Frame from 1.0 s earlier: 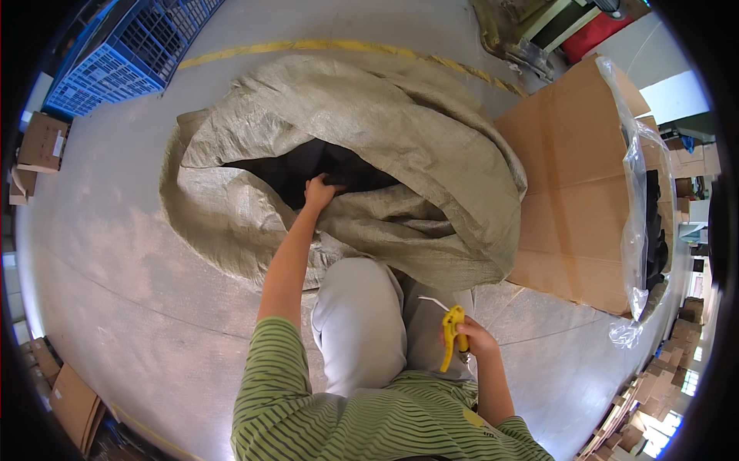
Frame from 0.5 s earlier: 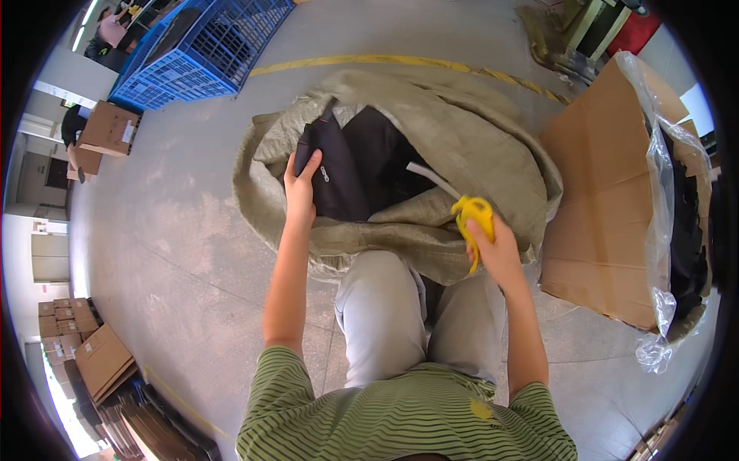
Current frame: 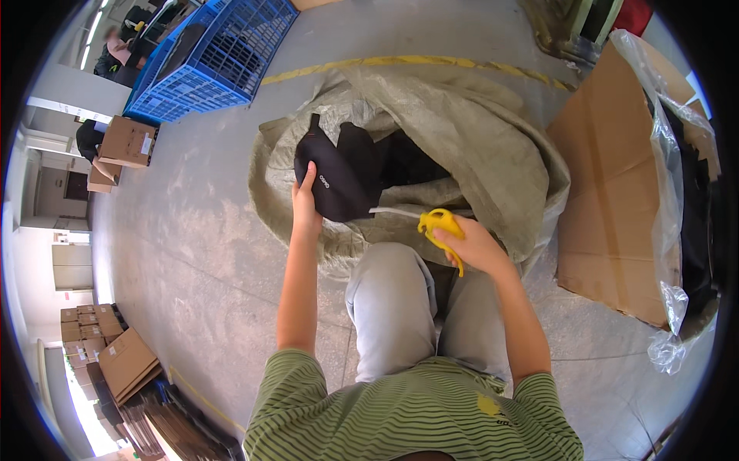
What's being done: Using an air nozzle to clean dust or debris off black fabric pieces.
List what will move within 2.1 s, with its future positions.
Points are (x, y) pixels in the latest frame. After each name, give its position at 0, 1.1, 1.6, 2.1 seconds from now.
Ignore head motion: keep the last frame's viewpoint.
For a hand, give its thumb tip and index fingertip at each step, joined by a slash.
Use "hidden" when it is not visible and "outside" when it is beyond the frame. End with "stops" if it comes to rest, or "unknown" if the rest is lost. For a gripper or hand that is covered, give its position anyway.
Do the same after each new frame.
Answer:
black fabric cap: (338, 173) (346, 210) (380, 60) hidden
yellow air blow gun: (440, 227) (434, 216) (486, 242) (512, 273)
left hand: (313, 163)/(317, 160) (335, 195)/(333, 185) (310, 32)/(333, 17) (572, 90)/(573, 106)
right hand: (441, 223)/(442, 221) (429, 220)/(434, 215) (490, 246)/(478, 252) (517, 273)/(500, 284)

